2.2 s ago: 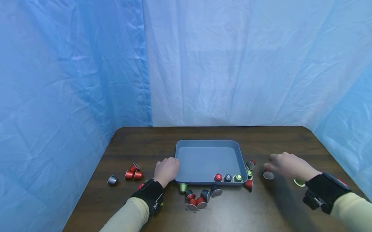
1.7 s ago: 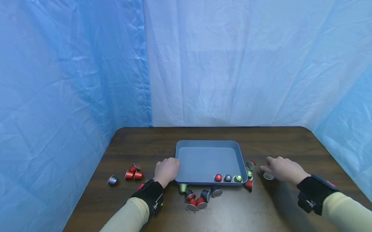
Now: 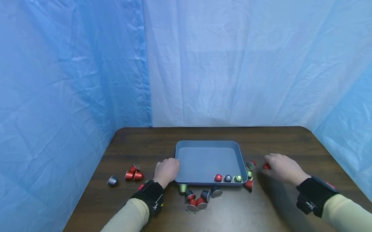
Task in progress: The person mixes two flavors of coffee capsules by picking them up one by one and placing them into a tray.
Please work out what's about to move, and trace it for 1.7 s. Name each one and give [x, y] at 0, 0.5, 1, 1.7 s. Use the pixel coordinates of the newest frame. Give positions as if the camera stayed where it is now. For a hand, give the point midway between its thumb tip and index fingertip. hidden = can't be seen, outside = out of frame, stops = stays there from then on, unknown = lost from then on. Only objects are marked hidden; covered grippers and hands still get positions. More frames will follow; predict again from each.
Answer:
red coffee capsule: [267, 166] [267, 161] [265, 158] [259, 155]
right hand: [262, 170] [262, 164] [260, 160] [255, 158]

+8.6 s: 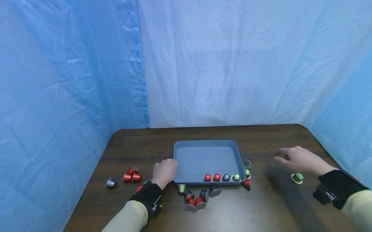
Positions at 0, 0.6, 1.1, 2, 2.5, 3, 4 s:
green coffee capsule: [298, 178] [298, 178] [298, 178] [295, 176] [289, 168] [277, 159] [243, 156]
right hand: [273, 158] [289, 163] [291, 172] [291, 177] [284, 169] [272, 162] [238, 159]

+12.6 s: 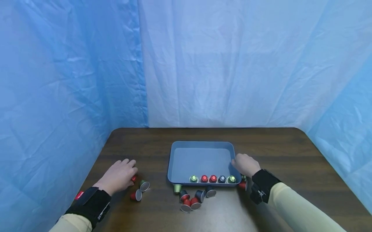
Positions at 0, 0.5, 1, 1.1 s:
red coffee capsule: [134, 179] [134, 177] [140, 167] [141, 165]
left hand: [134, 179] [134, 179] [140, 169] [142, 167]

